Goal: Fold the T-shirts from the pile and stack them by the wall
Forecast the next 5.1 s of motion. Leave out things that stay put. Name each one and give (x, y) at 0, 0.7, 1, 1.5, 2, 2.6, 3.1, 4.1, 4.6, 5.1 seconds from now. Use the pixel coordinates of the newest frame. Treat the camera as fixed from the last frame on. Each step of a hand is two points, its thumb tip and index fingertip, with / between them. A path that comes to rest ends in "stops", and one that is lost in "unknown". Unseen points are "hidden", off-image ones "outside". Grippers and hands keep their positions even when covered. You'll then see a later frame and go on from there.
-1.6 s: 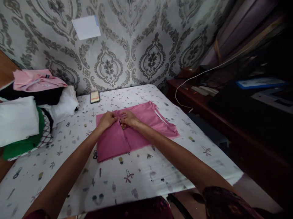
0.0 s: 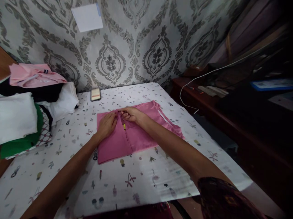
dark pink T-shirt: (136, 130) (137, 130) (137, 128) (137, 129) (136, 128) (136, 129) (135, 130) (145, 124) (149, 122) (151, 125)
left hand: (116, 119)/(118, 117) (117, 120)/(119, 115) (110, 117)/(112, 114) (99, 114)/(101, 112) (130, 154)/(129, 138) (99, 126)/(100, 121) (96, 124)/(94, 120) (153, 116)/(147, 108) (170, 112)/(161, 105) (168, 115)/(161, 107)
right hand: (120, 111)/(120, 111) (121, 111)/(119, 111) (117, 112)/(114, 113) (120, 112)/(117, 114) (119, 120)/(115, 120) (111, 127)/(111, 120) (112, 121)/(113, 115) (158, 103)/(145, 100) (174, 100)/(154, 102) (170, 97)/(163, 95)

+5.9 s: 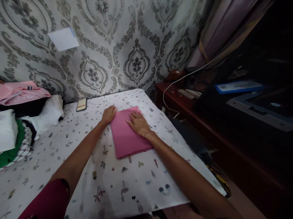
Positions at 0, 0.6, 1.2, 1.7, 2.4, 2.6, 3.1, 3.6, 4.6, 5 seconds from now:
left hand: (115, 108)/(116, 109) (115, 112)/(113, 113) (108, 110)/(108, 111) (111, 169)/(122, 160) (113, 175)/(116, 177) (122, 163)/(122, 161) (137, 208)/(128, 209) (118, 163)/(121, 163) (111, 165)/(112, 167) (103, 132)/(106, 130)
right hand: (128, 120)/(130, 115) (115, 139)/(118, 126) (115, 139)/(118, 126) (115, 129)/(116, 122) (111, 125)/(113, 118) (111, 125)/(113, 117) (111, 125)/(113, 117) (112, 120)/(113, 118) (114, 123)/(114, 119) (116, 154)/(117, 157)

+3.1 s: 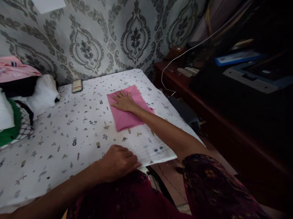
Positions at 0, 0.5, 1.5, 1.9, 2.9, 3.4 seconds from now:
left hand: (137, 161)/(129, 164) (120, 133)/(122, 133) (113, 136)/(114, 137) (103, 109)/(105, 107) (109, 95)/(108, 95) (112, 110)/(107, 108)
right hand: (110, 103)/(111, 96) (111, 98)/(112, 97) (113, 101)/(113, 98) (118, 124)/(118, 128) unknown

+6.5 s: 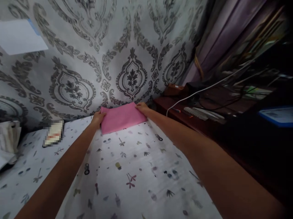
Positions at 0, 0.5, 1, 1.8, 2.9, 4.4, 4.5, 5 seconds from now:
left hand: (107, 113)/(107, 112) (111, 112)/(110, 111) (110, 112)/(109, 110) (119, 117)/(115, 110) unknown
right hand: (136, 108)/(133, 107) (140, 106)/(138, 104) (141, 104)/(139, 103) (131, 109)/(131, 107) (109, 196)/(107, 179) unknown

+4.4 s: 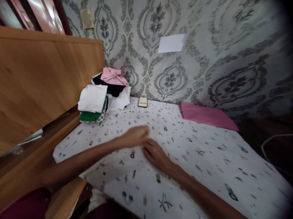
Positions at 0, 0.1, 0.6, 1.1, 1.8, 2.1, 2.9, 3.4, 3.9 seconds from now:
white T-shirt with black logo: (93, 98) (93, 98) (93, 98) (93, 98) (95, 96) (95, 95) (92, 96) (148, 132) (148, 134)
left hand: (144, 134)/(145, 132) (133, 117)/(135, 113) (124, 98)/(126, 96) (124, 93)/(128, 87) (98, 112)/(98, 97) (94, 103)/(96, 96) (79, 84)/(81, 83) (134, 149)/(149, 150) (148, 139)/(146, 135)

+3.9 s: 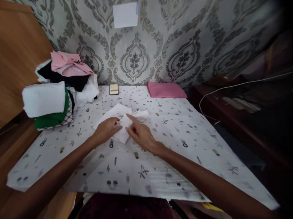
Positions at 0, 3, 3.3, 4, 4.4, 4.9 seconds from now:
white T-shirt with black logo: (120, 121) (143, 128) (141, 139) (129, 136) stops
right hand: (127, 128)/(125, 122) (184, 166)/(180, 168) (193, 193)/(190, 198) unknown

